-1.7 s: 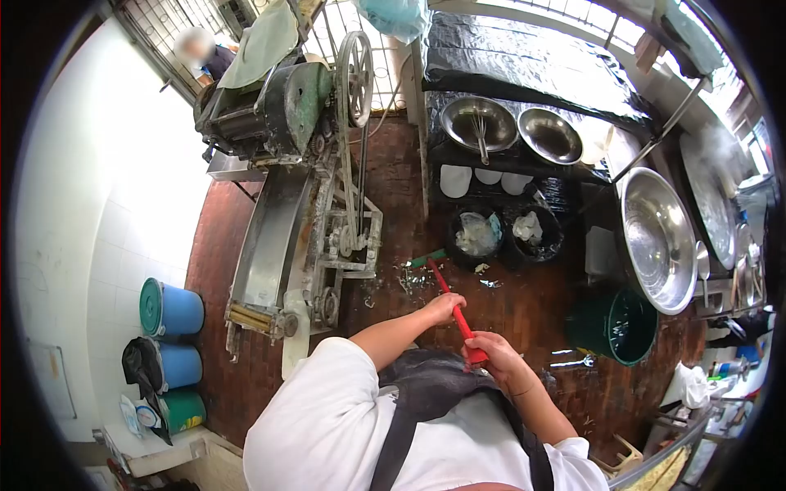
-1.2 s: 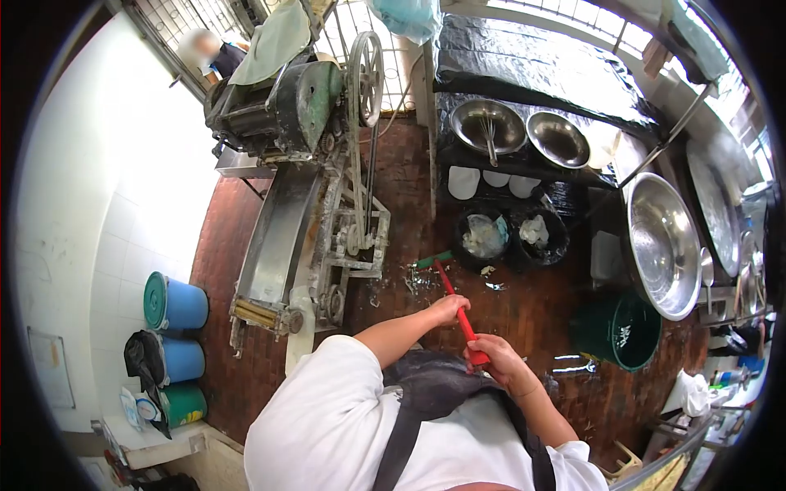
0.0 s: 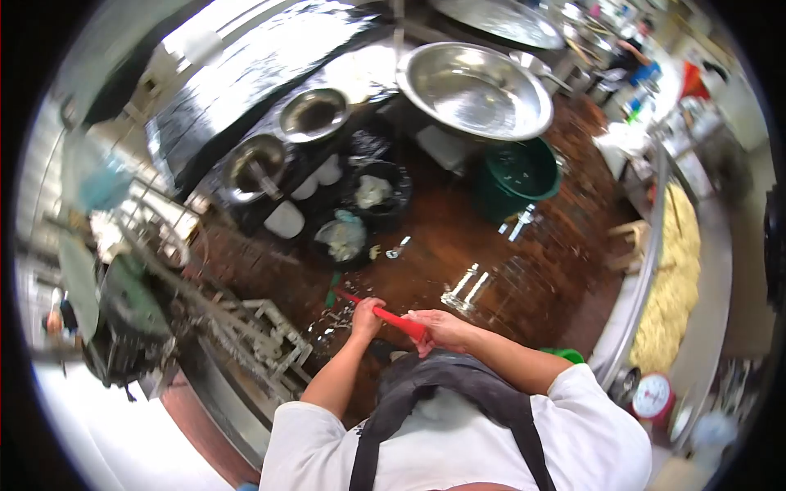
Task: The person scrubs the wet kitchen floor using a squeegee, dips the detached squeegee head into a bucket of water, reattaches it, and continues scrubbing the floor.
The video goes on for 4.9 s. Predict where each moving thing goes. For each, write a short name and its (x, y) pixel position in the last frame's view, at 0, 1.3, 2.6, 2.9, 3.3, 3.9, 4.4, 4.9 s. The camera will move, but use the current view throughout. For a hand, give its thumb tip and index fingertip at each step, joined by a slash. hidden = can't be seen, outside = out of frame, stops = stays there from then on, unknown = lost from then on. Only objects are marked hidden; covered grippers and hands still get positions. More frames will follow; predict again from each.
red-handled squeegee with green head: (375, 312) (531, 189) (549, 152) (554, 155) (555, 155) (556, 150) (556, 152) (549, 156)
left hand: (382, 311)/(383, 307) (537, 191)/(538, 191) (550, 144)/(549, 149) (555, 147)/(553, 151) (555, 148)/(553, 150) (556, 143)/(554, 146) (556, 146)/(555, 148) (549, 151)/(548, 150)
right hand: (409, 314)/(402, 328) (599, 201)/(590, 200) (648, 80)/(650, 86) (649, 73)/(647, 77) (643, 87)/(642, 89) stops

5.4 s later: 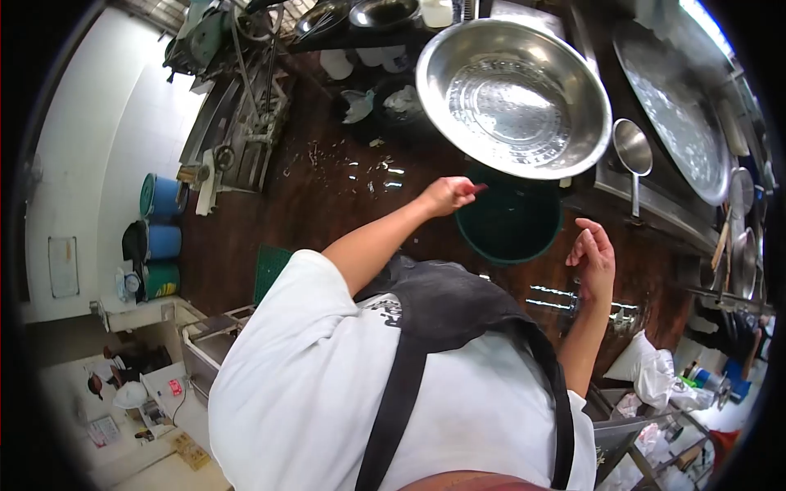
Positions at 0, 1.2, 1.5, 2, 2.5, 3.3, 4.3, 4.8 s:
red-handled squeegee with green head: (472, 189) (290, 147) (272, 136) (275, 124) (274, 142) (272, 138) (252, 169) (288, 134)
left hand: (472, 199)/(473, 194) (331, 161)/(323, 163) (307, 142)/(298, 146) (290, 134)/(290, 135) (288, 161)/(289, 158) (283, 156)/(286, 153) (275, 180)/(269, 181) (316, 151)/(315, 150)
right hand: (586, 230)/(576, 222) (262, 113)/(259, 138) (245, 134)/(257, 121) (272, 153)/(282, 154) (276, 167)/(284, 175) (268, 167)/(276, 176) (261, 175)/(270, 178) (269, 135)/(279, 135)

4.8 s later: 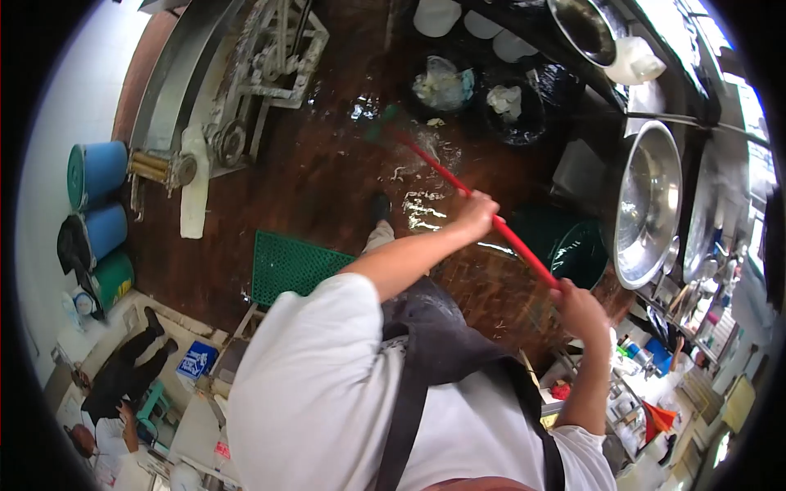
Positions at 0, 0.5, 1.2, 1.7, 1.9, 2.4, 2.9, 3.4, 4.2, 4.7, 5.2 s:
red-handled squeegee with green head: (467, 193) (458, 203) (359, 205) (459, 210) (348, 234) (296, 223) (498, 216) (491, 225) (530, 249) (486, 275) (567, 266)
left hand: (496, 226)/(489, 218) (477, 247)/(478, 241) (384, 209)/(372, 212) (505, 245)/(497, 240) (393, 236)/(385, 240) (337, 214)/(327, 216) (532, 238)/(529, 227) (498, 236)/(492, 234) (528, 255)/(524, 251) (485, 271)/(479, 273) (565, 259)/(565, 258)
right hand: (554, 293)/(561, 292) (520, 305)/(521, 311) (433, 243)/(445, 244) (563, 306)/(571, 309) (457, 276)/(468, 272) (370, 229)/(376, 226) (589, 283)/(594, 286) (545, 294)/(545, 291) (570, 320)/(572, 318) (537, 331)/(539, 327) (617, 325)/(620, 322)

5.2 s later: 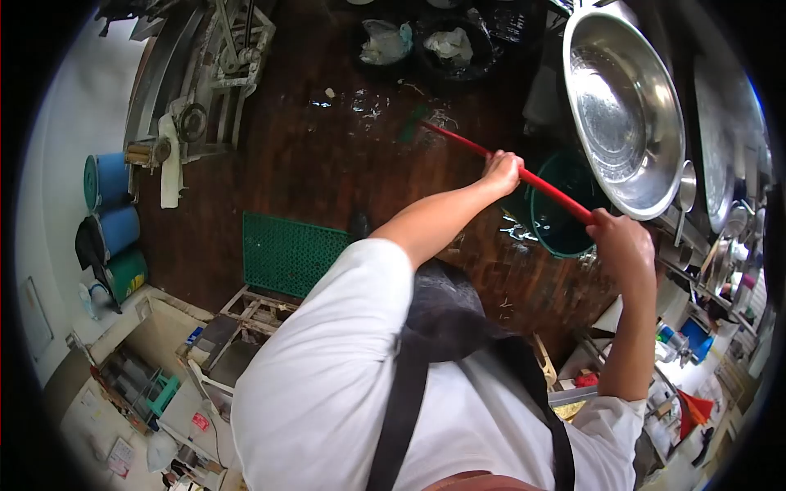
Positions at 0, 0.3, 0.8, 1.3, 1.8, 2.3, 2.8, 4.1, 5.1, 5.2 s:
red-handled squeegee with green head: (504, 164) (381, 143) (491, 175) (320, 131) (470, 187) (395, 202) (525, 198) (428, 309) (410, 327) (424, 303)
left hand: (518, 172)/(518, 171) (393, 157)/(389, 138) (511, 201)/(512, 201) (349, 146)/(338, 131) (501, 228)/(501, 226) (433, 220)/(417, 221) (547, 231)/(534, 222) (406, 349)/(407, 342) (383, 361)/(385, 357) (404, 321)/(404, 318)
right hand: (593, 230)/(599, 227) (466, 207)/(467, 203) (563, 255)/(566, 244) (367, 160)/(369, 162) (541, 274)/(543, 263) (475, 244)/(484, 240) (579, 299)/(587, 292) (392, 422)/(394, 418) (373, 418)/(378, 412) (391, 379)/(393, 373)

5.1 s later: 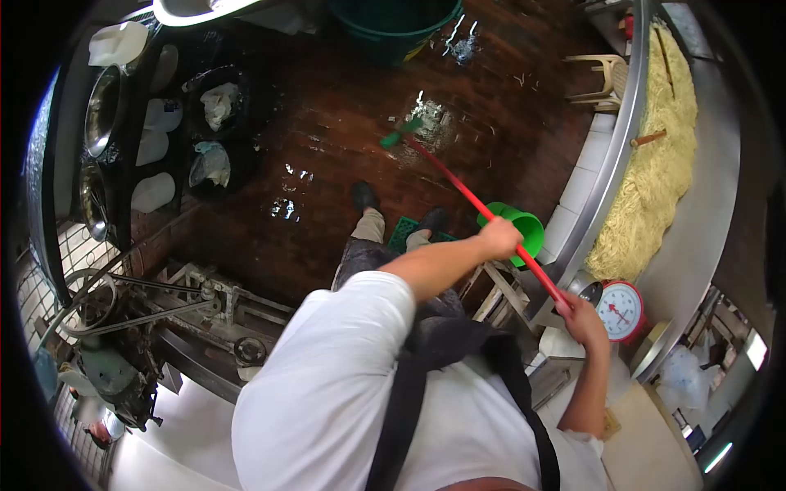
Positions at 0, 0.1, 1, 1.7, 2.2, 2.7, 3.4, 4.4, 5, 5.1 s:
red-handled squeegee with green head: (481, 210) (454, 188) (499, 252) (496, 305) (398, 226) (495, 263) (433, 188) (578, 65) (571, 16) (560, 25)
left hand: (512, 253)/(509, 248) (474, 213)/(472, 211) (517, 283)/(514, 281) (506, 330)/(505, 326) (403, 227)/(399, 219) (508, 296)/(507, 294) (453, 219)/(446, 211) (563, 108)/(568, 107) (559, 32)/(562, 34) (548, 45)/(548, 45)
right hand: (560, 304)/(558, 292) (520, 265)/(518, 256) (565, 336)/(566, 323) (543, 396)/(547, 397) (442, 299)/(445, 289) (544, 358)/(546, 344) (505, 280)/(508, 264) (577, 131)/(568, 140) (562, 31)/(559, 35) (550, 51)/(547, 54)

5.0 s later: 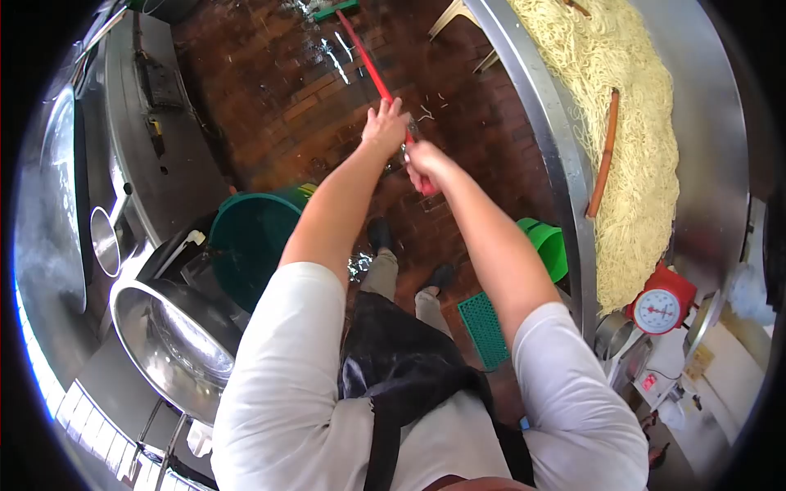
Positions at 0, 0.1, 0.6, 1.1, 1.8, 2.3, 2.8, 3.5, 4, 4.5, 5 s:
red-handled squeegee with green head: (383, 91) (390, 108) (407, 187) (318, 147) (354, 166) (396, 229) (429, 161) (470, 298) (454, 307) (524, 272) (443, 350)
left hand: (400, 131)/(404, 119) (410, 150)/(409, 141) (447, 262)/(445, 258) (340, 170)/(339, 167) (388, 203)/(383, 200) (425, 275)/(422, 268) (435, 197)/(438, 187) (478, 339)/(476, 330) (459, 340)/(457, 333) (512, 286)/(517, 278) (450, 389)/(449, 384)
right hand: (403, 144)/(407, 162) (420, 180)/(422, 198) (477, 316)/(481, 327) (381, 210)/(389, 221) (444, 265)/(453, 270) (466, 337)/(472, 346) (448, 246)/(449, 259) (489, 373)/(485, 375) (473, 389)/(470, 389) (510, 331)/(501, 343) (468, 438)/(466, 439)

